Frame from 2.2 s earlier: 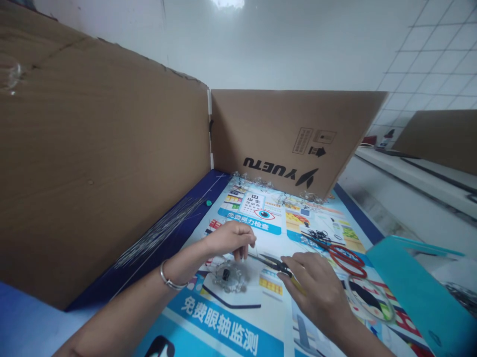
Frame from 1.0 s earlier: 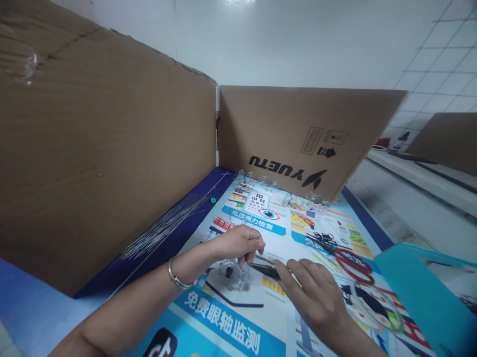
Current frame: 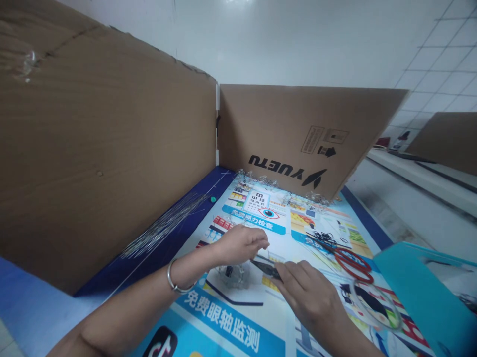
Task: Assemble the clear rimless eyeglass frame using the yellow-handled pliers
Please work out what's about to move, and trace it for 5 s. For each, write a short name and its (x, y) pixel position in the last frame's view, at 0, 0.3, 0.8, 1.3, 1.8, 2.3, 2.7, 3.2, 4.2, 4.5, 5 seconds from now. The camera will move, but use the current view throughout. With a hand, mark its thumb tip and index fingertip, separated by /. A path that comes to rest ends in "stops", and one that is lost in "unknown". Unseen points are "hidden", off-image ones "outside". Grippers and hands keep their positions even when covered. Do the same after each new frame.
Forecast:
left hand: (266, 243)/(264, 254) (266, 249)/(267, 255) (259, 254)/(263, 260) (256, 246)/(257, 254) (261, 251)/(264, 248) (259, 250)/(259, 251) (260, 250)/(259, 253) (263, 253)/(261, 256) (235, 244)/(237, 254) (237, 242)/(239, 253) (240, 249)/(238, 257)

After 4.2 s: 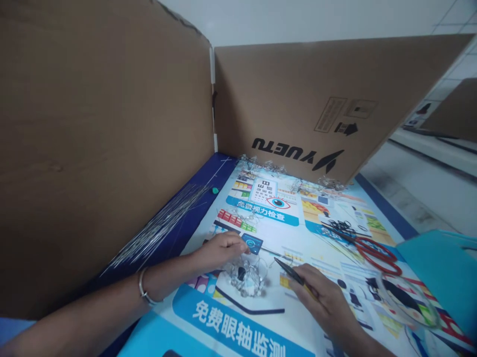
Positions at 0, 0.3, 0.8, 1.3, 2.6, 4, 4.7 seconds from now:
left hand: (248, 245)/(249, 255) (250, 242)/(252, 254) (254, 250)/(251, 259) (253, 250)/(247, 259) (248, 252)/(245, 258) (234, 272)/(232, 279) (234, 270)/(228, 277)

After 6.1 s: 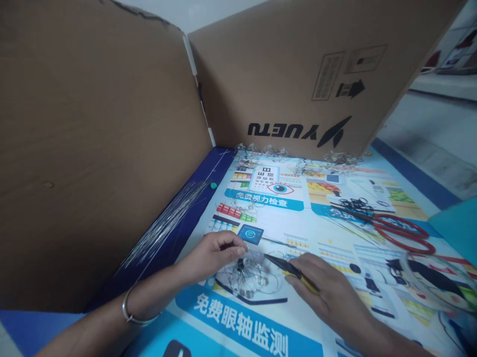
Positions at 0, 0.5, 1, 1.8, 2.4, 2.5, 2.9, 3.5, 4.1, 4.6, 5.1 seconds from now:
left hand: (245, 250)/(246, 255) (246, 256)/(250, 257) (245, 250)/(248, 249) (244, 249)/(250, 244) (244, 247)/(247, 248) (243, 248)/(246, 249) (244, 248)/(245, 250) (245, 252)/(248, 253) stops
right hand: (292, 277)/(288, 266) (291, 275)/(286, 265) (286, 265)/(282, 258) (287, 267)/(283, 261) (287, 268)/(283, 262) stops

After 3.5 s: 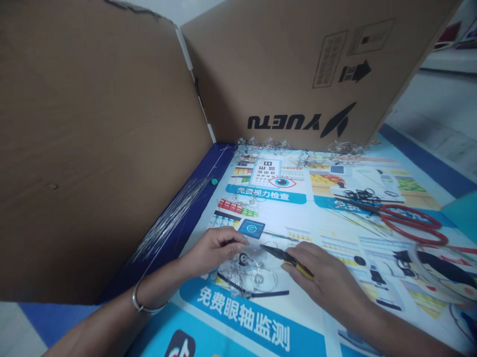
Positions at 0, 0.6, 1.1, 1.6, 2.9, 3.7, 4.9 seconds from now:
left hand: (245, 246)/(248, 247) (244, 245)/(249, 246) (244, 246)/(249, 247) (243, 246)/(249, 247) (238, 245)/(239, 247) (239, 244)/(240, 247) (220, 287)/(217, 293)

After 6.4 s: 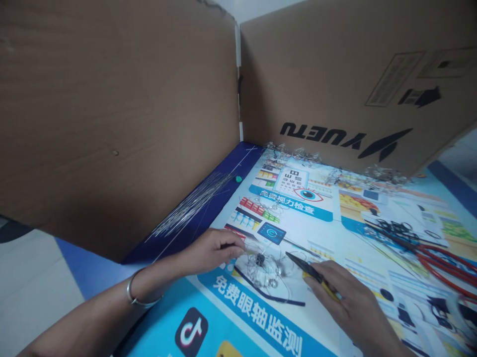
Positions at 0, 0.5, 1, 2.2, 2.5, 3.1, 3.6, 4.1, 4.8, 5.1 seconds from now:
yellow-handled pliers: (312, 272) (313, 272) (313, 270) (296, 269) (287, 263) (289, 263) (289, 267) (291, 267) (295, 266) (296, 267)
left hand: (243, 250)/(244, 256) (243, 246)/(247, 251) (244, 246)/(247, 251) (246, 244)/(251, 251) (251, 245)/(256, 251) (261, 241)/(259, 254) (262, 243)/(261, 254) (262, 243)/(261, 253) (278, 250)/(284, 251) (286, 255)/(287, 260)
right hand: (311, 280)/(309, 268) (312, 280)/(312, 268) (313, 280)/(311, 268) (297, 277)/(293, 265) (286, 268)/(283, 257) (292, 270)/(290, 261) (293, 274)/(290, 265) (295, 273)/(291, 266) stops

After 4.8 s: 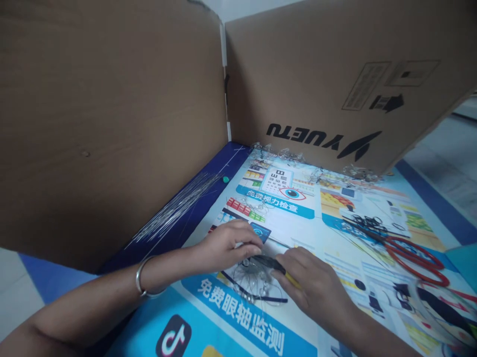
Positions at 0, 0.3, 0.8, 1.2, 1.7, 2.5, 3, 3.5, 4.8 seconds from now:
yellow-handled pliers: (277, 265) (278, 265) (289, 271) (277, 290) (269, 280) (276, 278) (280, 279) (278, 277) (278, 275)
left hand: (261, 250)/(266, 250) (268, 254)/(269, 259) (265, 251)/(261, 254) (261, 252)/(259, 254) (260, 252)/(259, 254) (259, 249)/(259, 253) (259, 251)/(260, 254) (263, 255)/(263, 258) (260, 258)/(260, 264)
right hand: (278, 271)/(275, 263) (279, 270)/(276, 266) (293, 277)/(291, 265) (287, 296)/(280, 281) (275, 287)/(271, 273) (281, 284)/(277, 271) (285, 286)/(281, 273) (284, 283)/(279, 271) (283, 281)/(278, 276)

